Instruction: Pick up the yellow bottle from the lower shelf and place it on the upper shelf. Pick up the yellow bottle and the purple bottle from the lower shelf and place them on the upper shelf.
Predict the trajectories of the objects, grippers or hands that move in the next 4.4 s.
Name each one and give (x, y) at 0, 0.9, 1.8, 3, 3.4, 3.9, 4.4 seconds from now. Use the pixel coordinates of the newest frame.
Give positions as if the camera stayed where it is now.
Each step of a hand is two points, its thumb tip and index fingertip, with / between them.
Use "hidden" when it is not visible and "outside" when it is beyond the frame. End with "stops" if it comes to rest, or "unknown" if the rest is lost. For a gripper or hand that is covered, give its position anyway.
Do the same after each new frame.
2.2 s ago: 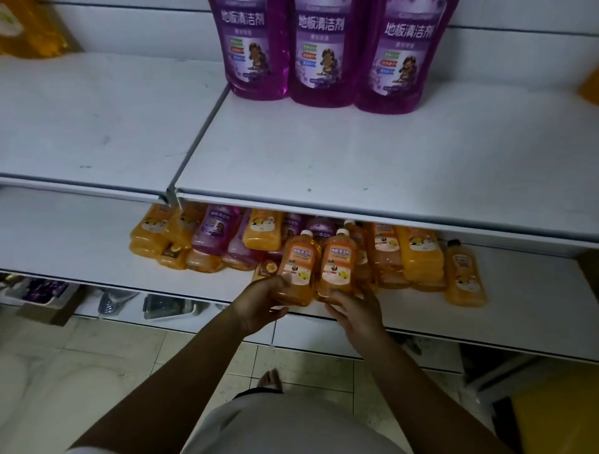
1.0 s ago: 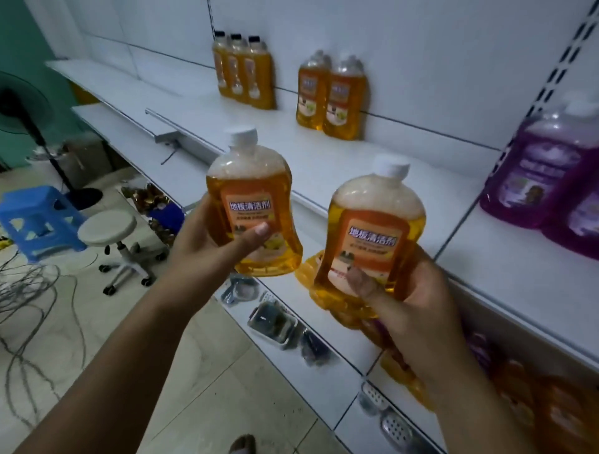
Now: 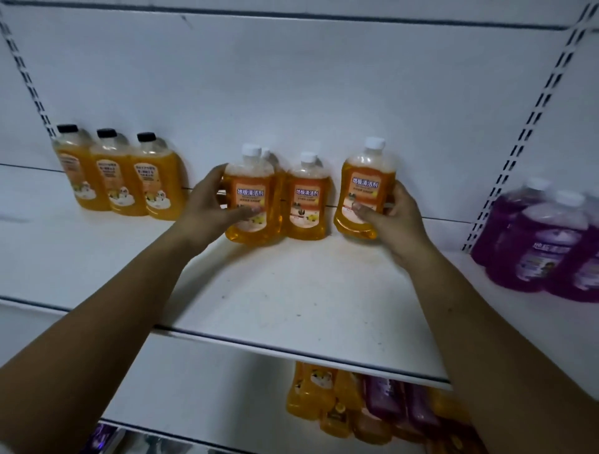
amber bottle with white cap: (251, 197) (249, 203) (220, 171) stops
amber bottle with white cap: (365, 190) (354, 202) (352, 192) stops
yellow bottle with black cap: (449, 404) (449, 404) (449, 404) (451, 394) (449, 398) (458, 395) (479, 410)
purple bottle with white cap: hidden hidden hidden (513, 415) (531, 440) outside outside
left hand: (267, 210)/(242, 170) (257, 214)/(239, 178) (407, 430)/(392, 373) (475, 397)/(438, 388) (466, 408)/(438, 397) (470, 411)/(451, 401) (483, 425)/(463, 410)
right hand: (350, 204)/(371, 179) (344, 219)/(375, 183) (555, 442)/(554, 398) (509, 420)/(515, 424) (528, 442)/(534, 441) outside outside

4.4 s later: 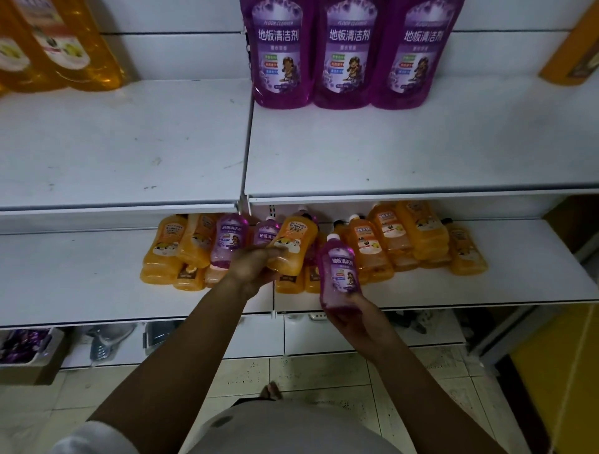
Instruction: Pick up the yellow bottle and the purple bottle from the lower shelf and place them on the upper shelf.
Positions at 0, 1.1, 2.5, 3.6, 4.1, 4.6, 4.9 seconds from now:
yellow bottle with black cap: (293, 243) (28, 181) (47, 18) hidden hidden outside outside
purple bottle with white cap: (338, 273) (479, 176) (295, 52) stops
left hand: (288, 253)/(281, 247) (79, 262)/(78, 185) (81, 59)/outside unknown
right hand: (337, 297)/(335, 288) (448, 247)/(477, 159) (290, 55)/outside outside outside outside outside

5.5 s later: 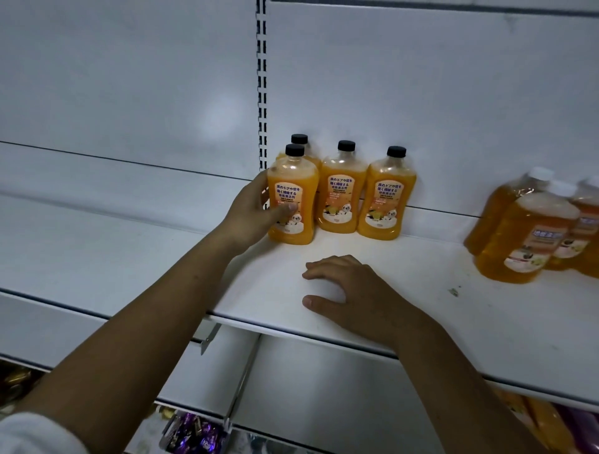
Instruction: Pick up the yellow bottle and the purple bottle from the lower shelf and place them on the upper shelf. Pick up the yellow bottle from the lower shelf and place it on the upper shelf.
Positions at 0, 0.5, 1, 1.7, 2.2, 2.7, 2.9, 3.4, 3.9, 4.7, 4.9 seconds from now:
yellow bottle with black cap: (503, 404) (503, 404) (503, 404) (503, 404) (503, 404) (503, 404) (503, 404) (497, 407) (496, 416) outside outside
yellow bottle with black cap: (543, 410) (543, 410) (543, 410) (543, 410) (543, 410) (543, 410) (543, 410) (544, 421) (542, 432) outside outside
left hand: (295, 205)/(284, 173) (290, 198)/(285, 171) (283, 219)/(266, 181) (448, 438)/(436, 367) outside outside (558, 453)/(528, 425) (542, 429)/(500, 419) (536, 440)/(500, 431) outside outside
right hand: (303, 293)/(302, 271) (303, 292)/(302, 271) (304, 290)/(304, 269) outside/(515, 418) outside outside outside outside/(559, 439) outside outside outside

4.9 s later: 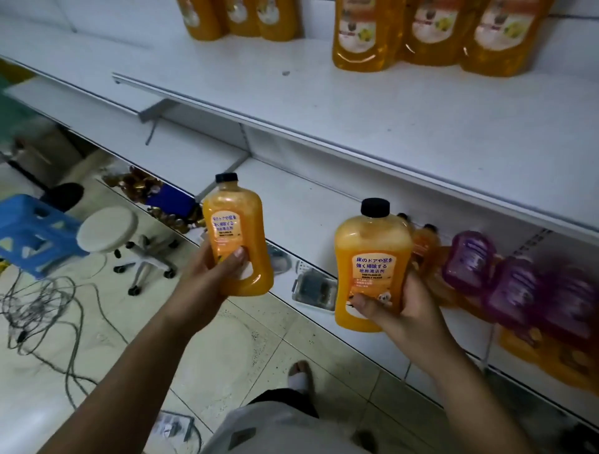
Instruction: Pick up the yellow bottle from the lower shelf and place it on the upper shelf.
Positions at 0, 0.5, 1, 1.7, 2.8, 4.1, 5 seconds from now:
yellow bottle with black cap: (237, 236) (98, 124) outside outside outside outside hidden
yellow bottle with black cap: (372, 267) (257, 118) outside outside outside stops
left hand: (248, 252)/(241, 226) (98, 145)/(92, 118) (72, 10)/outside outside (215, 2)/outside outside (307, 191)/(357, 120)
right hand: (346, 301)/(363, 264) (208, 154)/(245, 123) (164, 9)/outside outside (236, 5)/outside outside (323, 229)/(425, 192)

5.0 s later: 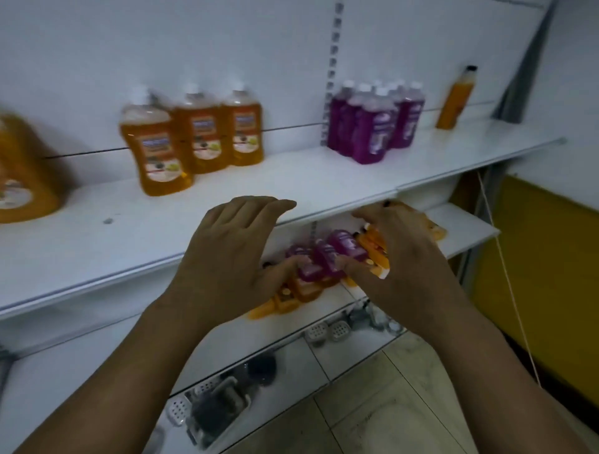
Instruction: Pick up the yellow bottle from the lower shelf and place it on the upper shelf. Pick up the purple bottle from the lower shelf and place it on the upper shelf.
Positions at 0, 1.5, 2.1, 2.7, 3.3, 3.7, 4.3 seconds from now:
purple bottle with white cap: (305, 263) (313, 262) (329, 274) (384, 275) (473, 221) (515, 135) (453, 102)
purple bottle with white cap: (347, 244) (355, 248) (362, 252) (436, 251) (515, 202) (514, 138) (442, 107)
left hand: (298, 258)/(286, 208) (322, 262)/(314, 261) (340, 274)/(323, 272) (401, 286)/(382, 267) (492, 215)/(457, 214) (524, 141)/(495, 119) (452, 112)/(446, 77)
right hand: (342, 257)/(355, 214) (356, 258)/(357, 252) (361, 264)/(362, 258) (448, 271)/(424, 268) (528, 211)/(509, 199) (530, 150)/(515, 130) (454, 113)/(451, 91)

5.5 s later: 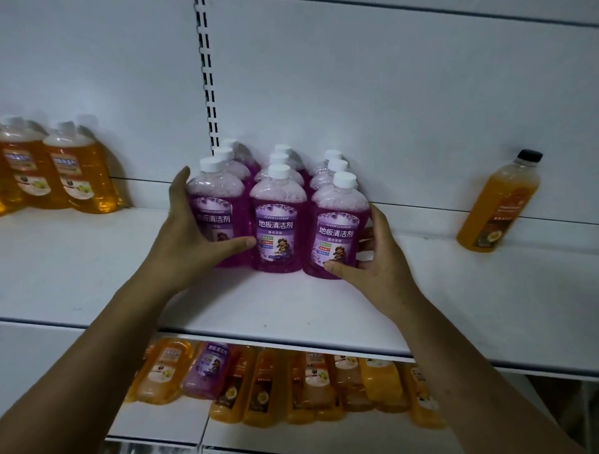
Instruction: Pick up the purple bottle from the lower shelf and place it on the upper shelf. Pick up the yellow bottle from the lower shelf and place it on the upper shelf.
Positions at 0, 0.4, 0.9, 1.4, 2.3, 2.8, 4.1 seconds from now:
amber bottle with white cap: (315, 378) (315, 378) (315, 378) (315, 378) (312, 375) outside outside
yellow bottle with black cap: (380, 378) (380, 378) (380, 378) (380, 378) (376, 370) (351, 443) outside
left hand: (253, 244)/(194, 165) (258, 242)/(204, 172) (230, 266)/(179, 201) (289, 421)/(274, 387) (317, 389)/(299, 373) outside outside
right hand: (325, 262)/(358, 204) (324, 261)/(357, 205) (367, 260)/(400, 226) (388, 405)/(394, 397) (375, 376)/(389, 373) outside/(342, 451) outside

